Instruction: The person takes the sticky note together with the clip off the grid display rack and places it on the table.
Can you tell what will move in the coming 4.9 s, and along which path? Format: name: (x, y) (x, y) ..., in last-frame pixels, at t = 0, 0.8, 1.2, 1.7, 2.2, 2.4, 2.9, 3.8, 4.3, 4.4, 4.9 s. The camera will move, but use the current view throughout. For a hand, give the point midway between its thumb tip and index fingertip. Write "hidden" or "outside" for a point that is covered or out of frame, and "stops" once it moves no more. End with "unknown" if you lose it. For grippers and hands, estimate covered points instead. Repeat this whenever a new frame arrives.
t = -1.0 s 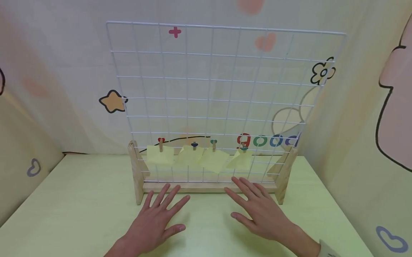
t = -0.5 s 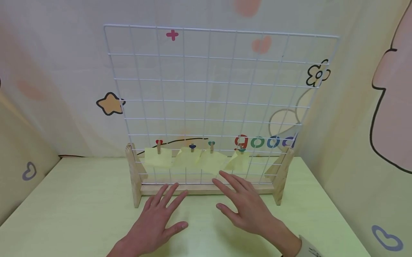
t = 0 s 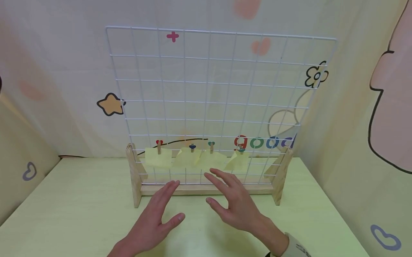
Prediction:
left hand: (185, 194) (172, 181) (162, 177) (156, 170) (156, 165) (157, 164) (156, 163) (160, 162) (159, 165) (158, 165) (155, 166)
right hand: (208, 183) (200, 171) (195, 168) (182, 162) (168, 155) (163, 152) (162, 145) (162, 144) stops

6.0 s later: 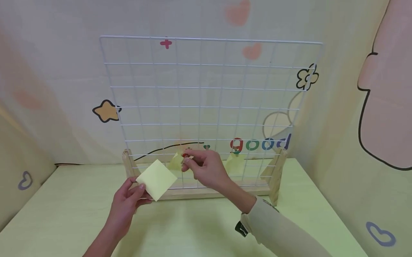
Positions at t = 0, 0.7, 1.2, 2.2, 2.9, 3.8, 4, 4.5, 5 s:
yellow sticky note: (156, 180) (161, 208) (161, 220) (157, 224) stops
wooden clip with red heart: (185, 157) (219, 190) (237, 206) (254, 218) stops
left hand: (152, 179) (156, 195) (159, 202) (158, 208) (160, 210) (158, 207) (159, 205) (163, 192) (169, 177)
right hand: (187, 156) (216, 187) (234, 202) (250, 211) (249, 207) (249, 207) (247, 202) (231, 188) (216, 176)

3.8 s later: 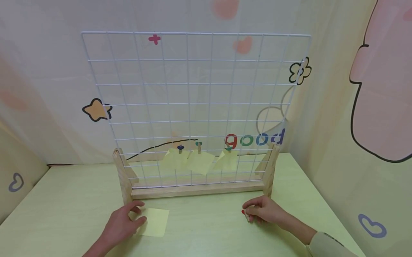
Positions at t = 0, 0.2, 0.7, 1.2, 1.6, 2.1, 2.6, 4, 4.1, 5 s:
left hand: (152, 205) (152, 203) (157, 190) (162, 175) (164, 168) (168, 162) (171, 160) (170, 158) (170, 159) (164, 159)
right hand: (243, 203) (241, 198) (225, 184) (209, 173) (196, 159) (187, 150) (181, 146) (180, 146) (179, 145) (184, 143)

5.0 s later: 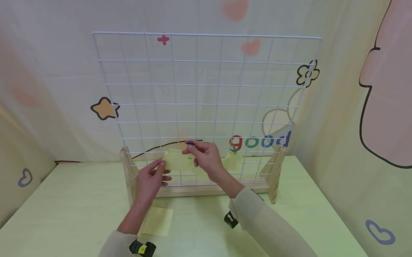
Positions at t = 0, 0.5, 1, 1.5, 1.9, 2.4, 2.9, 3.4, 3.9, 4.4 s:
yellow sticky note: (176, 160) (170, 162) (174, 171) (181, 183) (184, 194) (187, 209) (188, 216) (188, 220) stops
wooden clip with blue heart: (191, 145) (197, 145) (211, 155) (223, 167) (227, 183) (230, 197) (229, 210) stops
left hand: (169, 159) (165, 163) (169, 171) (175, 183) (179, 193) (183, 203) (183, 208) (184, 210) stops
right hand: (190, 143) (196, 144) (209, 154) (220, 166) (224, 180) (226, 193) (227, 206) stops

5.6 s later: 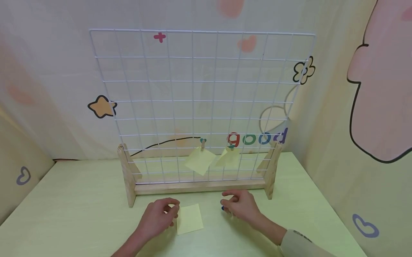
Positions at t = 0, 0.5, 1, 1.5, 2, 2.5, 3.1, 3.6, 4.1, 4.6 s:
yellow sticky note: (200, 161) (200, 161) (200, 161) (200, 161) (197, 162) (198, 162) (198, 162) (197, 164) (197, 168) (177, 180)
wooden clip with teal heart: (203, 144) (203, 144) (203, 144) (203, 144) (203, 143) (203, 143) (203, 143) (205, 142) (214, 150) (231, 170)
left hand: (184, 199) (188, 180) (189, 169) (191, 164) (196, 168) (197, 168) (196, 168) (196, 169) (194, 176) (177, 189)
right hand: (222, 193) (215, 170) (207, 151) (202, 142) (205, 139) (205, 141) (204, 142) (207, 140) (215, 147) (232, 167)

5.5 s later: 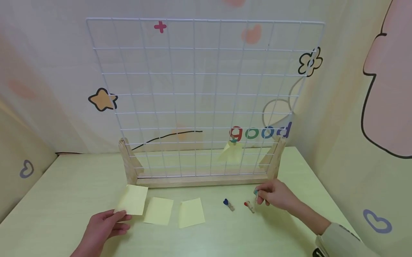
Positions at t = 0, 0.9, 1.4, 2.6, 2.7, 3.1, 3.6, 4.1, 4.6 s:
yellow sticky note: (132, 200) (125, 212) (133, 214) stops
wooden clip with teal heart: (256, 194) (258, 204) (257, 204) stops
left hand: (135, 207) (128, 220) (123, 213) (144, 198) (147, 195) (163, 189) (179, 181) (194, 175) (205, 168)
right hand: (254, 189) (255, 196) (255, 195) (253, 179) (253, 177) (251, 172) (247, 165) (242, 158) (237, 151)

